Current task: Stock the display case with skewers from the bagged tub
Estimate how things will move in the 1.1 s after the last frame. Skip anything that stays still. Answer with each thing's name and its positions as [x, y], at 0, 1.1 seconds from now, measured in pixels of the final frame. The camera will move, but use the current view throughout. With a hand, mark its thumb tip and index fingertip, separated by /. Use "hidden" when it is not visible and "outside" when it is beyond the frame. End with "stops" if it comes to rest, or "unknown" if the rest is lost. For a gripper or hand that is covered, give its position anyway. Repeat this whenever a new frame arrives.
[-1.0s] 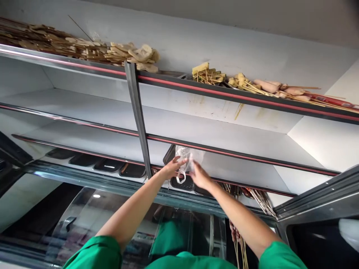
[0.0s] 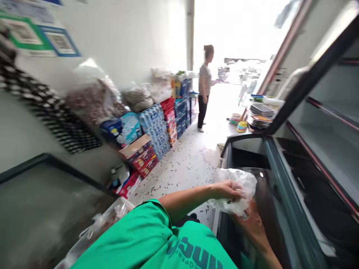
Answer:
clear plastic bag: [236, 191] [143, 151]
left hand: [248, 199]/[245, 198] [141, 157]/[143, 150]
right hand: [232, 211]/[244, 193] [144, 152]/[143, 152]

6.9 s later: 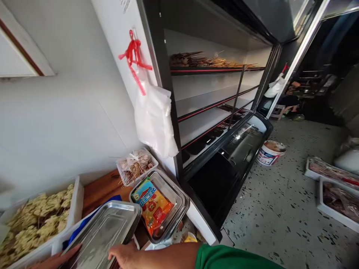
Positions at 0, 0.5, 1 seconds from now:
stack of steel trays: hidden [128, 238] [276, 202]

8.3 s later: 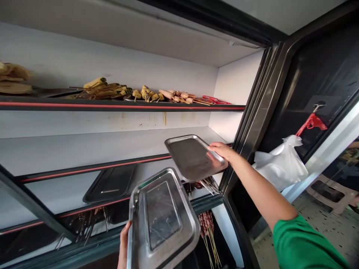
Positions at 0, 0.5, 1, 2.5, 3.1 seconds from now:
stack of steel trays: hidden hidden [164, 211] [149, 220] [158, 226]
shallow steel tray: [195, 156] [207, 136] [210, 134] [210, 137] [210, 137]
right hand: [207, 148]/[209, 150] [212, 130]/[215, 131] [202, 143]/[204, 143] unknown

